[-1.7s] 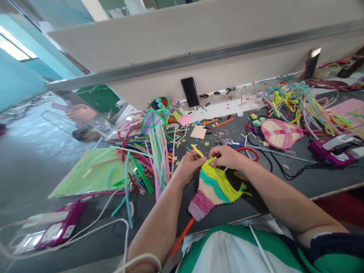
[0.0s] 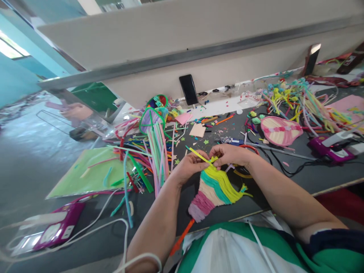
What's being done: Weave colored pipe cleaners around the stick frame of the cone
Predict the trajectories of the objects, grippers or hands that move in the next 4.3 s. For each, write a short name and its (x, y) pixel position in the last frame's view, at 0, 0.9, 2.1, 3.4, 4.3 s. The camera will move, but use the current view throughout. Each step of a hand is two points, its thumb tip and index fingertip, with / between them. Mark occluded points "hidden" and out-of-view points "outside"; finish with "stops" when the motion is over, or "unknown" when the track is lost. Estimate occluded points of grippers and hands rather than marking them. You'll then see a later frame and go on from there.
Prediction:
striped woven pipe cleaner cone with orange handle: (211, 193) (211, 192) (209, 194) (212, 197) (212, 202)
left hand: (210, 165)/(208, 159) (209, 162)/(209, 160) (209, 161)/(208, 161) (210, 165)/(206, 165) (210, 168)/(209, 168)
right hand: (213, 167)/(211, 159) (212, 166)/(212, 161) (211, 167)/(211, 163) (212, 164)/(210, 156) (210, 159)/(211, 163)

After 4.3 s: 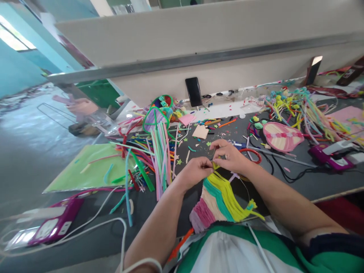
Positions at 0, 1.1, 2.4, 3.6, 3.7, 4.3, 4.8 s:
striped woven pipe cleaner cone with orange handle: (215, 203) (217, 176) (215, 183) (216, 185) (217, 186) (224, 202) (225, 204)
left hand: (214, 170)/(213, 169) (212, 157)/(211, 155) (207, 153)/(207, 155) (206, 157)/(208, 160) (207, 158)/(209, 161) (220, 167)/(217, 171) (218, 165)/(214, 171)
right hand: (214, 161)/(215, 164) (218, 153)/(215, 153) (211, 161)/(208, 158) (216, 162)/(214, 168) (216, 162)/(215, 169) (214, 157)/(219, 159) (211, 157)/(216, 157)

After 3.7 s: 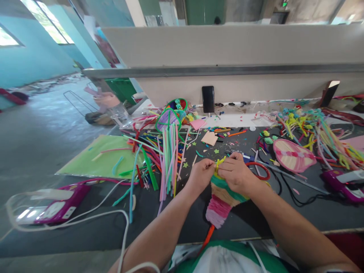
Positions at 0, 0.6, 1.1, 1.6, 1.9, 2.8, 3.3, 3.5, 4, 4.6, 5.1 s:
striped woven pipe cleaner cone with orange handle: (222, 196) (229, 215) (229, 217) (235, 201) (227, 169) (240, 160) (240, 163) (240, 162) (236, 164) stops
left hand: (215, 166)/(217, 169) (228, 177)/(225, 181) (227, 175)/(221, 180) (224, 166)/(220, 171) (216, 142)/(210, 145) (224, 144)/(226, 141) (224, 146)/(226, 143) (220, 144)/(223, 142) (215, 142)/(218, 142) (216, 150)/(217, 148) (215, 144)/(220, 146)
right hand: (224, 172)/(223, 179) (223, 166)/(228, 169) (220, 166)/(224, 166) (238, 144)/(231, 143) (252, 142)/(247, 138) (261, 139)/(253, 138) (260, 141)/(253, 138) (260, 141)/(254, 137) (257, 142)/(254, 136) stops

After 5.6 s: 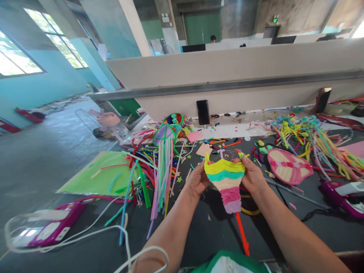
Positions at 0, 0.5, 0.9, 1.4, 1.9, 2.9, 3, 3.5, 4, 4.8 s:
left hand: (207, 159)/(209, 163) (212, 161)/(209, 168) (211, 163)/(208, 166) (207, 160)/(209, 162) (205, 158)/(209, 160) (197, 157)/(209, 162) (197, 157)/(208, 164) (200, 157)/(206, 168) (203, 158)/(211, 161) (208, 160)/(215, 161)
right hand: (242, 158)/(238, 150) (242, 158)/(241, 149) (241, 158)/(239, 150) (242, 158)/(239, 150) (249, 154)/(241, 151) (243, 156)/(237, 154) (242, 156)/(236, 155) (241, 161)/(240, 163) (242, 157)/(241, 158) (241, 161)/(235, 160)

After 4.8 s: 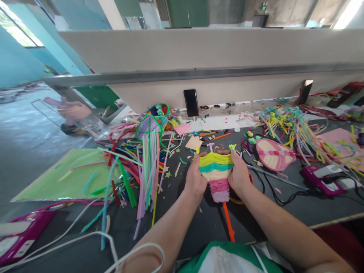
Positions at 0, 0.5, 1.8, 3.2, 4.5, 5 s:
left hand: (197, 153)/(205, 154) (203, 155)/(208, 152) (195, 153)/(198, 155) (159, 149)/(160, 144) unknown
right hand: (232, 152)/(226, 152) (232, 152)/(229, 152) (228, 152)/(222, 151) (227, 153)/(219, 150) (223, 156)/(218, 152) (223, 156)/(218, 152)

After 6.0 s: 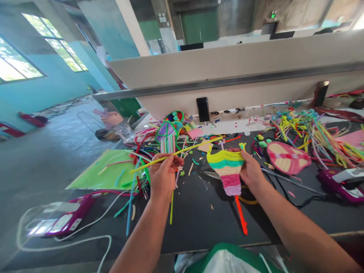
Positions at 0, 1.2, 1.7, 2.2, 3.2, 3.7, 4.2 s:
striped woven pipe cleaner cone with orange handle: (227, 171) (228, 172) (225, 176) (222, 179) (235, 187) (235, 190) (233, 197)
long yellow pipe cleaner: (177, 152) (200, 158) (197, 162) (193, 164) (204, 168) (221, 166) (197, 170)
left hand: (173, 156)/(170, 156) (199, 158)/(199, 154) (211, 159)/(214, 151) (211, 161)/(213, 152) (226, 167)/(229, 159) (224, 169)/(228, 161) (220, 165)/(227, 164)
right hand: (241, 151)/(236, 150) (239, 152)/(238, 145) (236, 154)/(234, 148) (230, 162)/(225, 159) (236, 155)/(234, 151) (241, 151)/(242, 153) unknown

